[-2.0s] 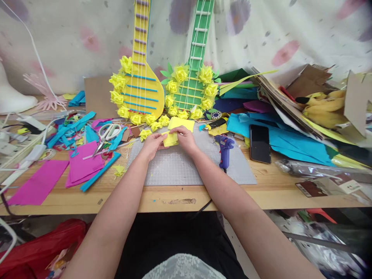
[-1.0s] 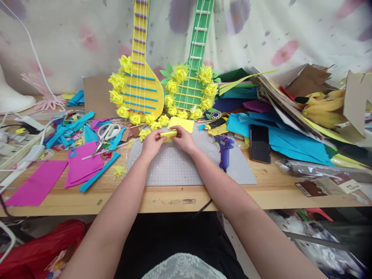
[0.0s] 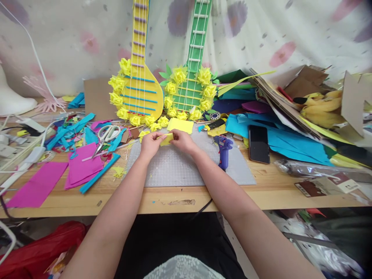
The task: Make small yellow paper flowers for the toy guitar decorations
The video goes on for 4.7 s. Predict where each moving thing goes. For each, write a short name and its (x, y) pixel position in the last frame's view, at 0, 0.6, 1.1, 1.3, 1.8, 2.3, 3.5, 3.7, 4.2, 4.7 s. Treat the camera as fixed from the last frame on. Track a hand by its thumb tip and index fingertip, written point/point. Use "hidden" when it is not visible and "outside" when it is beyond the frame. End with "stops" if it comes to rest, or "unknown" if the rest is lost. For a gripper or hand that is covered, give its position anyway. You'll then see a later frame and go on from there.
small folded yellow paper: (167, 139) (167, 144) (166, 137) (164, 136) (136, 133) (111, 130) (155, 121) (137, 120) (136, 131) (140, 133)
white-handled scissors: (103, 140) (103, 140) (103, 140) (103, 140) hidden hidden (163, 140) (175, 137) (171, 141) (170, 142)
right hand: (171, 143)/(168, 138) (168, 137)/(168, 137) (171, 131)/(171, 134) (171, 130)/(170, 133) (173, 129)/(172, 130) (174, 130)/(173, 132) (170, 142)/(167, 138) (174, 141)/(177, 140) (174, 131)/(169, 152) (171, 131)/(167, 153)

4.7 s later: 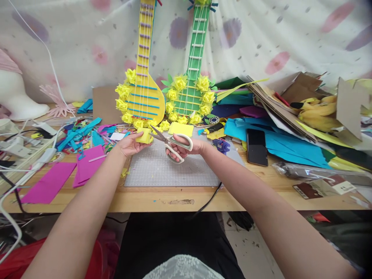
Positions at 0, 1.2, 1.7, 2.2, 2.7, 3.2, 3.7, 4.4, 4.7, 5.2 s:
small folded yellow paper: (144, 136) (157, 139) (161, 142) (165, 146) (168, 134) (165, 133) (158, 132) (160, 134) stops
white-handled scissors: (171, 144) (176, 143) (178, 132) (176, 131) (185, 131) (185, 133) (177, 142) (177, 141) (179, 142) (180, 144)
left hand: (143, 134)/(147, 130) (158, 139)/(159, 137) (162, 141)/(162, 139) (168, 146)/(166, 144) (168, 134)/(168, 133) (167, 133)/(164, 132) (160, 131)/(159, 130) (163, 132)/(161, 130) (164, 134)/(162, 131) (163, 136)/(161, 132)
right hand: (172, 134)/(168, 154) (178, 133)/(174, 151) (174, 137)/(176, 140) (169, 142)/(173, 136) (174, 132)/(180, 133) (175, 131)/(181, 136) (172, 146)/(175, 148) (173, 142)/(176, 146) (175, 145)/(180, 148) (177, 148)/(182, 150)

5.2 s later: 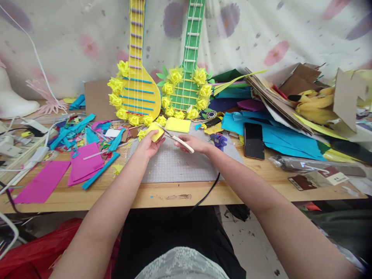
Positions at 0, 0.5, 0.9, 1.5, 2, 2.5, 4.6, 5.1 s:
white-handled scissors: (176, 139) (178, 140) (177, 140) (176, 139) (177, 139) (179, 142) (163, 126) (159, 138)
left hand: (159, 132)/(157, 128) (158, 134)/(157, 129) (159, 132)/(158, 127) (161, 133)/(160, 128) (161, 134)/(159, 128) (159, 137)/(158, 132) (162, 127)/(164, 132) (163, 134)/(163, 133)
right hand: (173, 144)/(179, 146) (176, 143)/(180, 148) (174, 142)/(177, 149) (173, 141)/(176, 147) (174, 143)/(179, 146) (177, 146)/(182, 148) (169, 134)/(171, 130) (167, 141)/(169, 137)

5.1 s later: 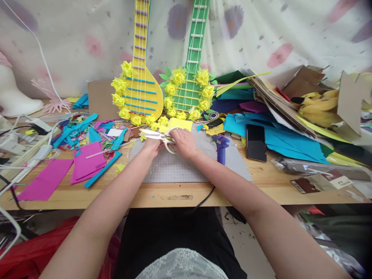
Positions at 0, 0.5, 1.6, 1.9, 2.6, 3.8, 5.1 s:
small folded yellow paper: (164, 131) (169, 130) (159, 123) (162, 127) (160, 127) (161, 132) (167, 140)
white-handled scissors: (162, 138) (184, 126) (177, 138) (177, 138) (176, 139) (179, 142) (180, 142)
left hand: (165, 134)/(165, 133) (170, 134)/(166, 135) (160, 126)/(158, 126) (163, 129)/(161, 128) (161, 130)/(161, 129) (160, 135)/(161, 133) (165, 140)/(166, 138)
right hand: (169, 141)/(171, 137) (172, 132)/(179, 130) (175, 139)/(177, 148) (174, 138)/(176, 147) (174, 141)/(178, 147) (178, 147)/(183, 148) (176, 147)/(185, 149)

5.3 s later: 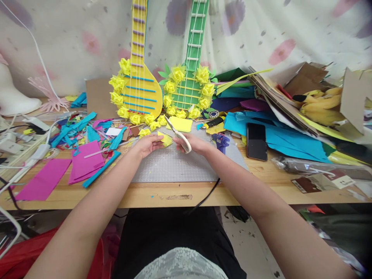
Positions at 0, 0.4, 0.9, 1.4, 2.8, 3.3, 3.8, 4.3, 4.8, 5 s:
white-handled scissors: (178, 135) (175, 127) (172, 136) (174, 137) hidden (173, 140) (174, 141) (176, 143) (178, 136) (179, 132)
left hand: (163, 138)/(163, 136) (163, 137)/(161, 136) (163, 144)/(164, 129) (168, 139)/(166, 137) (158, 129)/(158, 128) (158, 129)/(157, 128) (157, 131)/(157, 130) (158, 133)/(158, 132) (160, 137)/(158, 136) (160, 137)/(159, 137)
right hand: (171, 141)/(178, 143) (162, 137)/(172, 134) (165, 138)/(167, 138) (168, 139)/(170, 140) unknown

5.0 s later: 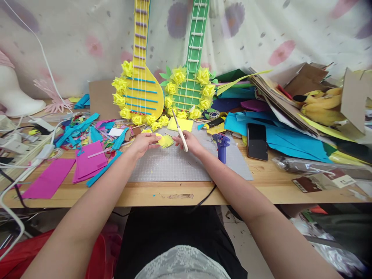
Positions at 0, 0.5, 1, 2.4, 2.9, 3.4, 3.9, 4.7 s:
small folded yellow paper: (166, 141) (166, 141) (166, 141) (166, 141) (166, 141) (166, 141) (169, 142) (174, 135)
white-handled scissors: (180, 132) (174, 129) (180, 127) (176, 130) (183, 130) (185, 129) (185, 129) (191, 127)
small yellow paper petal: (159, 136) (163, 134) (167, 132) (147, 145) hidden hidden hidden hidden
left hand: (162, 137)/(160, 137) (167, 136)/(163, 137) (171, 134)/(166, 129) (146, 144)/(144, 139) (151, 139)/(151, 133) (158, 143)/(160, 137) (162, 142)/(171, 139) (173, 136)/(172, 132)
right hand: (172, 137)/(179, 138) (165, 141)/(172, 134) (172, 138)/(178, 134) (174, 139)/(179, 135) (178, 136)/(183, 134) (179, 135)/(184, 134) (180, 135)/(184, 133) (181, 129)/(184, 131)

